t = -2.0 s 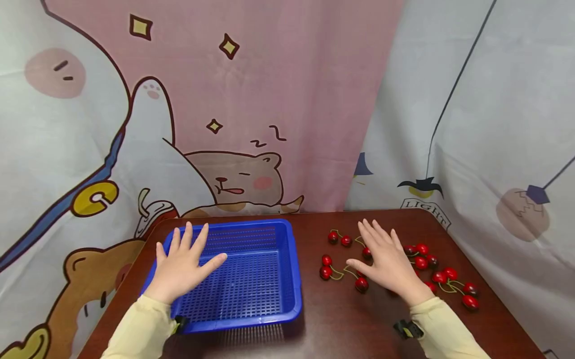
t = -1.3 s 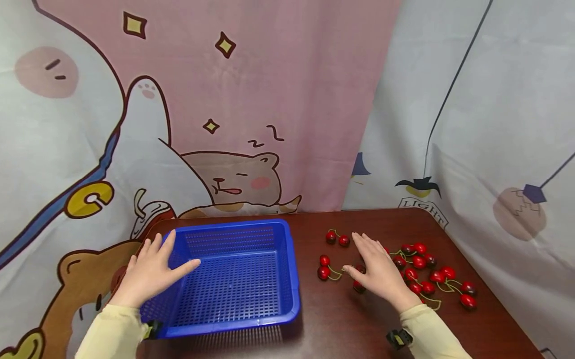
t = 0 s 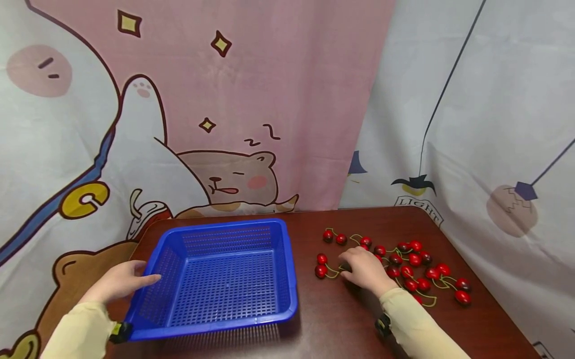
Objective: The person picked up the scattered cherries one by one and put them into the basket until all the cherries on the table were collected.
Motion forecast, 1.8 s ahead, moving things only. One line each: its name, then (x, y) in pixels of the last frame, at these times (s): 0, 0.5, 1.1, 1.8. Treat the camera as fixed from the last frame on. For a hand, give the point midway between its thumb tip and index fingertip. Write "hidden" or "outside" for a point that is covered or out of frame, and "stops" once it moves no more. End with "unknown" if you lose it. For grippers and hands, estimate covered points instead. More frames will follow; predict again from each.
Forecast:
left hand: (153, 274) (151, 282) (149, 287) (150, 289)

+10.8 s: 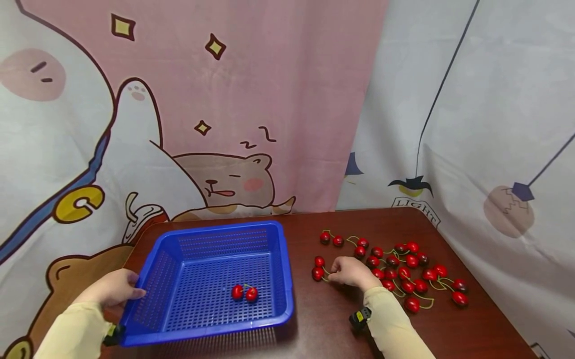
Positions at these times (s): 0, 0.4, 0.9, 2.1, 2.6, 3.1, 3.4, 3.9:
pair of red cherries: (320, 268) (319, 268) (319, 270) (289, 227) (259, 231) (242, 245) (241, 253) (244, 265)
right hand: (335, 278) (334, 278) (336, 275) (303, 227) (274, 229) (256, 240) (255, 248) (255, 259)

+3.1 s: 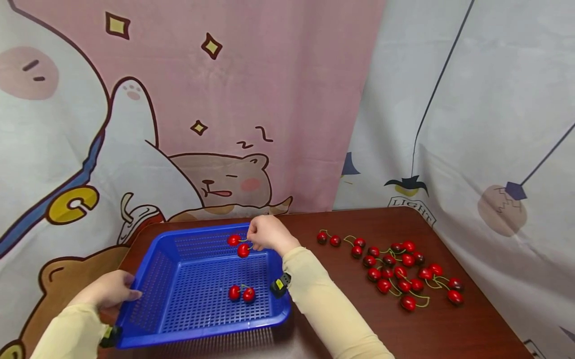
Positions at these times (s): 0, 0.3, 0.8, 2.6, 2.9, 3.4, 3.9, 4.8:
pair of red cherries: (239, 245) (238, 254) (241, 265) (253, 268) stops
right hand: (253, 240) (252, 248) (253, 259) (241, 254) (248, 240) (273, 223) (305, 226) (371, 243)

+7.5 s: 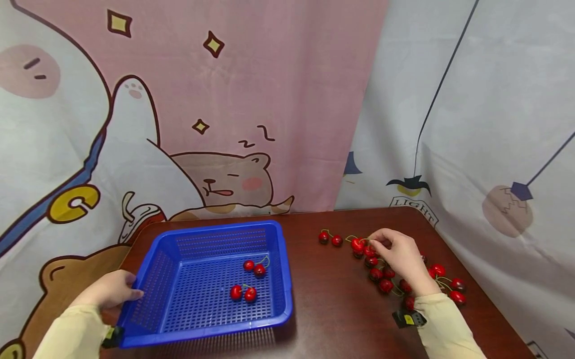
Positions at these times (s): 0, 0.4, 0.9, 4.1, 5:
pair of red cherries: (364, 248) (325, 242) (283, 250) (235, 283) (235, 283)
right hand: (374, 243) (332, 235) (286, 242) (226, 257) (260, 219)

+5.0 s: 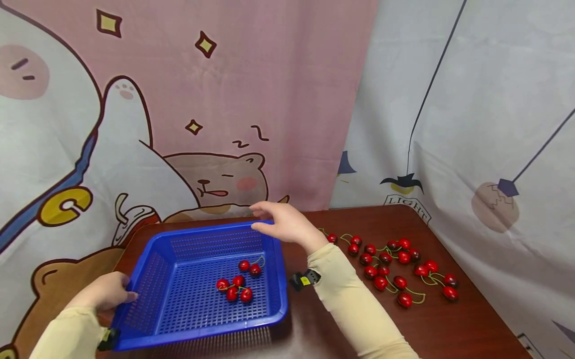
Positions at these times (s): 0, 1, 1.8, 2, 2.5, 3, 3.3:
right hand: (254, 219) (316, 228) (343, 232) (345, 235) stops

